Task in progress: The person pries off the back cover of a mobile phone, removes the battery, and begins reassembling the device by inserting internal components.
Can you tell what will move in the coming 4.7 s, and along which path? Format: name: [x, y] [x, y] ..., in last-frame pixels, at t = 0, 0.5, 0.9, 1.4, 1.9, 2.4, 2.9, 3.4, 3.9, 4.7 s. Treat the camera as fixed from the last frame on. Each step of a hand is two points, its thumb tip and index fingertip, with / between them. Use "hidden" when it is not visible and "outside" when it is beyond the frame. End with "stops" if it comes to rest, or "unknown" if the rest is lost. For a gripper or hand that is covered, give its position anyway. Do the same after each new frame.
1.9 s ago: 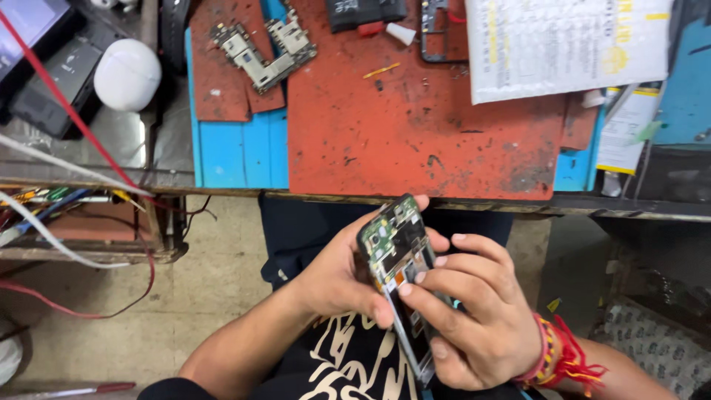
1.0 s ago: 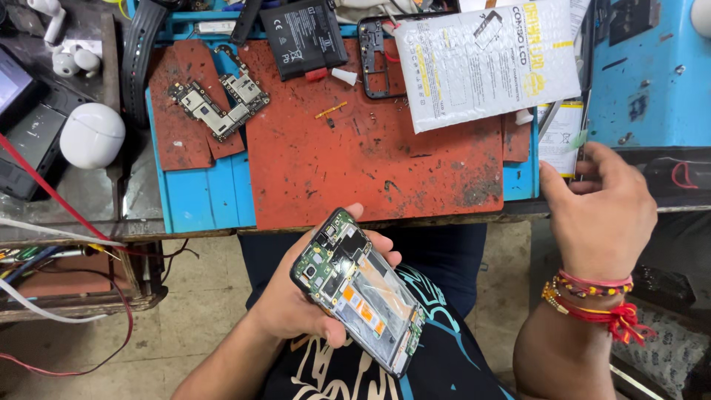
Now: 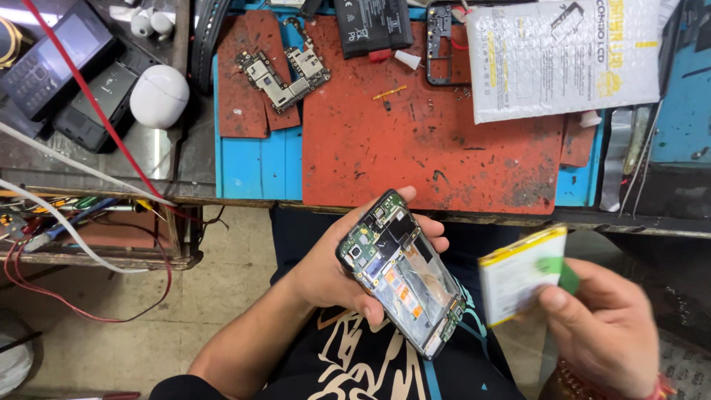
opened black smartphone: [401, 273] [406, 286] [405, 291] [405, 300] [402, 299] [411, 299] [401, 287] stops
silver phone battery with yellow edges: [523, 274] [503, 359] [472, 349] [482, 386] [487, 374] [475, 381] [523, 360] [498, 392] [503, 384] [482, 325]
left hand: [371, 318]/[413, 188] [389, 354]/[414, 225] [398, 360]/[422, 232] [403, 361]/[420, 244] [404, 352]/[412, 238] [418, 340]/[415, 241] [399, 345]/[400, 230] [400, 339]/[399, 223] [401, 339]/[402, 226] [392, 352]/[416, 222]
right hand: [569, 290]/[555, 261] [478, 299]/[472, 282] [443, 299]/[446, 283] [442, 333]/[446, 320] [433, 334]/[422, 302] [437, 320]/[441, 312] [476, 296]/[464, 271] [434, 352]/[420, 312] [441, 324]/[427, 304] [446, 272]/[444, 256]

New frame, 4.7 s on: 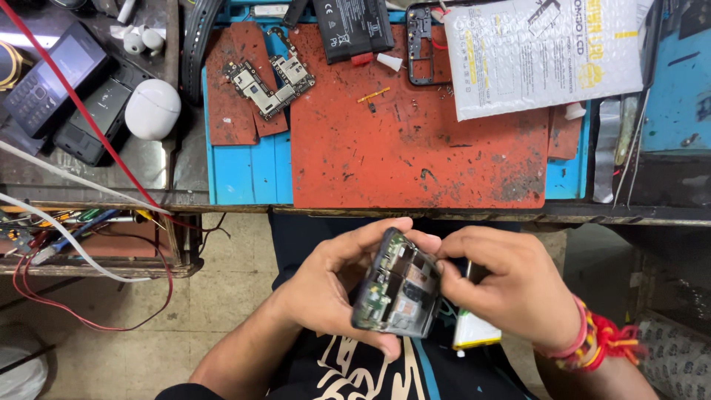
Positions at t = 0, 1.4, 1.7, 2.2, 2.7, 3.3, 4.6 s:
opened black smartphone: [398, 286] [378, 293] [377, 291] [379, 297] [386, 308] [401, 298] [459, 310]
silver phone battery with yellow edges: [475, 324] [428, 314] [420, 320] [409, 326] [405, 329] [418, 323] [449, 323]
left hand: [385, 353]/[406, 223] [357, 358]/[408, 238] [358, 359]/[407, 239] [356, 361]/[406, 246] [360, 373]/[415, 257] [374, 353]/[424, 257] [435, 337]/[462, 293]
right hand: [440, 272]/[438, 256] [468, 321]/[461, 303] [454, 328]/[449, 310] [452, 325]/[446, 303] [440, 321]/[440, 305] [434, 326]/[443, 284] [479, 318]/[476, 299]

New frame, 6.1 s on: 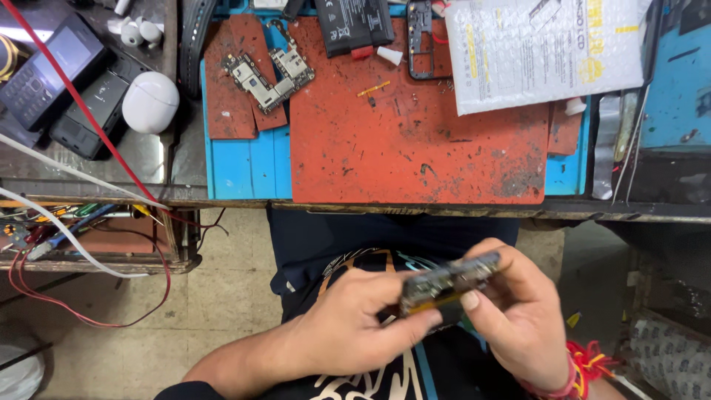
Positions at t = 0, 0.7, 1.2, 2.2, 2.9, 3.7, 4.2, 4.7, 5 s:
opened black smartphone: [448, 287] [416, 302] [392, 286] [410, 283] [415, 291] stops
silver phone battery with yellow edges: [444, 308] [439, 315] [408, 304] hidden hidden hidden hidden hidden hidden
left hand: [428, 322]/[448, 281] [379, 299]/[411, 199] [349, 283]/[402, 193] [416, 282]/[425, 258] [427, 290]/[430, 268] [429, 289]/[435, 265] [428, 287]/[430, 265] stops
right hand: [463, 297]/[464, 270] [454, 298]/[417, 288] [426, 289]/[396, 273] [464, 299]/[454, 296] [453, 320]/[450, 315] [458, 319]/[457, 316] stops

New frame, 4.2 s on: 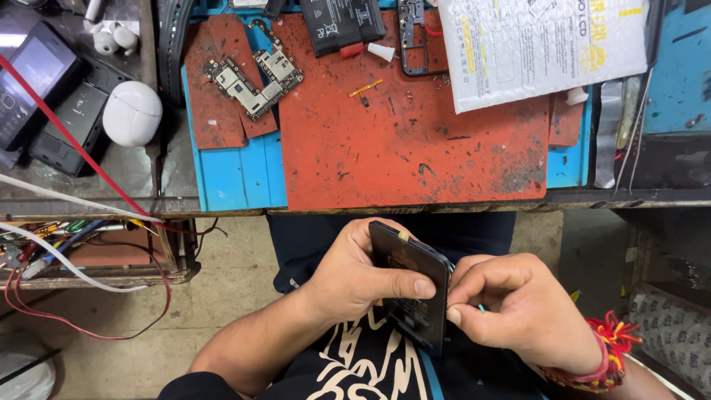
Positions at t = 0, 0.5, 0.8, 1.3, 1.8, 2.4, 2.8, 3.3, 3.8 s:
opened black smartphone: [410, 289] [410, 288] [410, 289] [409, 290] [408, 291] [407, 292] [408, 293] [407, 281] [414, 244]
left hand: [425, 288]/[426, 265] [424, 289]/[427, 265] [425, 291]/[426, 269] [424, 299]/[424, 275] [424, 298]/[421, 274] [421, 298]/[418, 272] [422, 299]/[422, 275] [422, 273]/[420, 249] [385, 227]/[398, 181]
right hand: [457, 316]/[456, 315] [457, 316]/[455, 315] [457, 317]/[455, 317] [457, 323]/[454, 322] [457, 324]/[454, 322] [455, 324]/[452, 322] [456, 324]/[453, 321] [459, 297]/[448, 289] [437, 298]/[423, 278]

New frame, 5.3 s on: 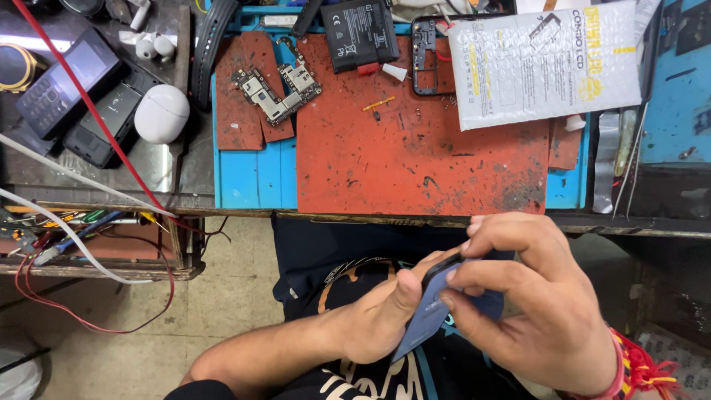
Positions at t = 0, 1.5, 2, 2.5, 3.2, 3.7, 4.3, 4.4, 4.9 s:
opened black smartphone: [428, 306] [442, 306] [436, 313] [429, 312] [437, 306] [436, 306] [442, 302] stops
tiny thin black strip: [463, 154] [463, 154] [463, 154] [472, 205] [483, 266] stops
left hand: [404, 280]/[474, 271] [415, 301]/[479, 251] [393, 311]/[472, 247] [383, 313]/[462, 247] [403, 309]/[475, 275] [403, 317]/[470, 268] [414, 318]/[478, 274] [415, 319]/[477, 277] [413, 303]/[475, 274]
right hand: [445, 296]/[462, 277] [518, 190]/[521, 176] [480, 163]/[483, 154] [490, 254]/[490, 255] [489, 272]/[488, 283] [491, 279]/[487, 271] [491, 274]/[492, 267] [491, 274]/[491, 267] [501, 279]/[501, 276]

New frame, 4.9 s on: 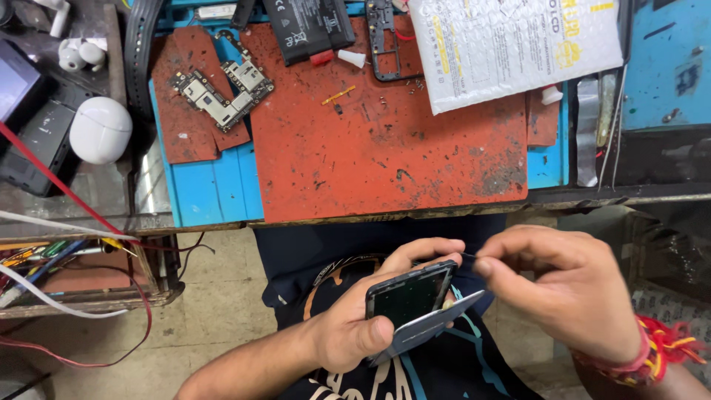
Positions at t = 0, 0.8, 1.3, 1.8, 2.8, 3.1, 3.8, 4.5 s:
tiny thin black strip: [469, 257] [463, 267] [463, 272] [458, 279] [445, 303] [432, 309] [426, 322] hidden
left hand: [381, 323]/[455, 268] [381, 317]/[457, 241] [380, 321]/[446, 237] [380, 327]/[444, 233] [417, 333]/[417, 294] [421, 339]/[419, 309] [420, 342]/[420, 327] [418, 345]/[417, 334]
right hand: [485, 267]/[486, 263] [467, 263]/[478, 255] [468, 268]/[476, 263] [462, 276]/[471, 267] [445, 304]/[463, 291] [443, 313]/[454, 304] [453, 312]/[451, 305] [462, 341]/[426, 326]

